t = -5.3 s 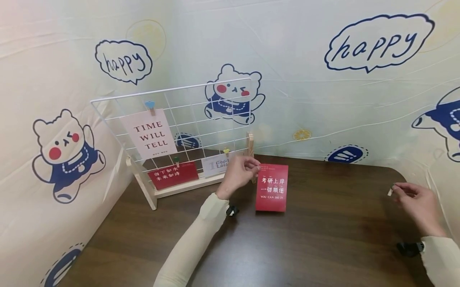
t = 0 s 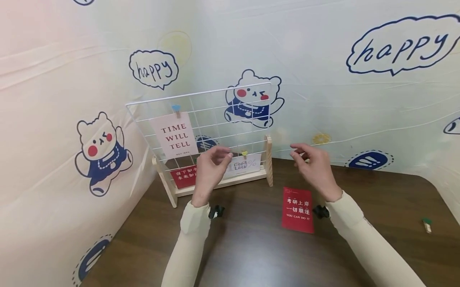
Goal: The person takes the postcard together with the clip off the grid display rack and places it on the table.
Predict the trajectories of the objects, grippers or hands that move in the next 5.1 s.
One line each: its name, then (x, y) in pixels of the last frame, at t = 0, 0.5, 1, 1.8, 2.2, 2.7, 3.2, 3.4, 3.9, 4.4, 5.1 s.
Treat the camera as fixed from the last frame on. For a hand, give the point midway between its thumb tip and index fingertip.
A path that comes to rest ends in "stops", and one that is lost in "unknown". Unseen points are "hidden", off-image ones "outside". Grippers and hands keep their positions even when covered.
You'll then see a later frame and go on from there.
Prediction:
wooden clip with blue heart: (177, 111) (177, 111) (177, 111) (177, 111) (177, 111) (177, 109) (176, 109) (176, 109) (176, 110) (175, 112) (182, 102)
left hand: (223, 153) (196, 144) (165, 141) (153, 139) (155, 140) (156, 141) (156, 141) (157, 142) (157, 142) (157, 142) (161, 141)
right hand: (284, 150) (252, 134) (223, 127) (191, 116) (181, 110) (170, 106) (168, 106) (168, 105) (168, 105) (167, 107) (174, 98)

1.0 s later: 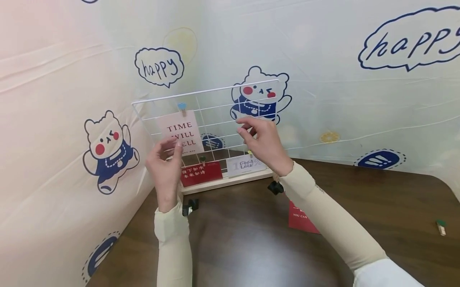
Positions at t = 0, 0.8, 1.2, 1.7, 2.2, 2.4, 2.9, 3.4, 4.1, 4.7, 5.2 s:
white TIME WILL TELL postcard: (181, 134) (181, 134) (182, 134) (181, 135) (181, 135) (182, 135) (182, 135) (182, 136) (187, 134) (190, 133) (207, 136)
wooden clip with blue heart: (183, 108) (183, 108) (183, 108) (183, 108) (182, 108) (182, 108) (181, 109) (181, 110) (188, 100) (220, 96) (246, 97)
left hand: (170, 140) (159, 138) (161, 139) (162, 140) (162, 140) (163, 140) (163, 141) (163, 141) (167, 140) (172, 142) (188, 144)
right hand: (229, 126) (197, 115) (187, 109) (176, 105) (173, 104) (174, 104) (173, 104) (173, 105) (180, 96) (212, 92) (239, 94)

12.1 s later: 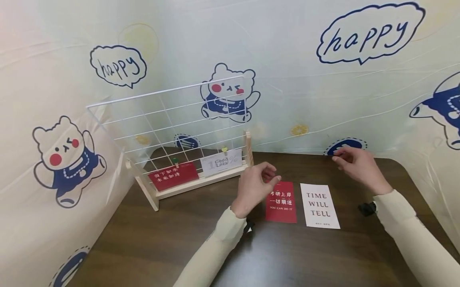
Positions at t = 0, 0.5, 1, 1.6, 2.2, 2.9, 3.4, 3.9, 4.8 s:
left hand: (271, 175) (245, 164) (221, 162) (199, 159) stops
right hand: (328, 158) (296, 153) (266, 152) (235, 147) (218, 148) stops

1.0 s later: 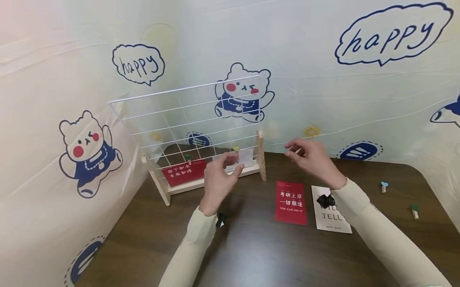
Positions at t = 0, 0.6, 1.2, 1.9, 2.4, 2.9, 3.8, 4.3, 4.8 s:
white Good Luck postcard: (237, 159) (237, 159) (237, 159) (230, 161) (231, 160) (231, 161) (230, 161) (234, 164) (247, 171)
wooden clip with yellow top: (236, 150) (236, 150) (236, 150) (237, 149) (237, 149) (237, 149) (236, 148) (246, 146) (276, 147)
left hand: (234, 161) (212, 157) (207, 156) (210, 157) (210, 157) (210, 158) (209, 158) (211, 161) (222, 166)
right hand: (279, 152) (248, 147) (231, 147) (227, 148) (227, 148) (228, 148) (229, 146) (238, 145) (267, 146)

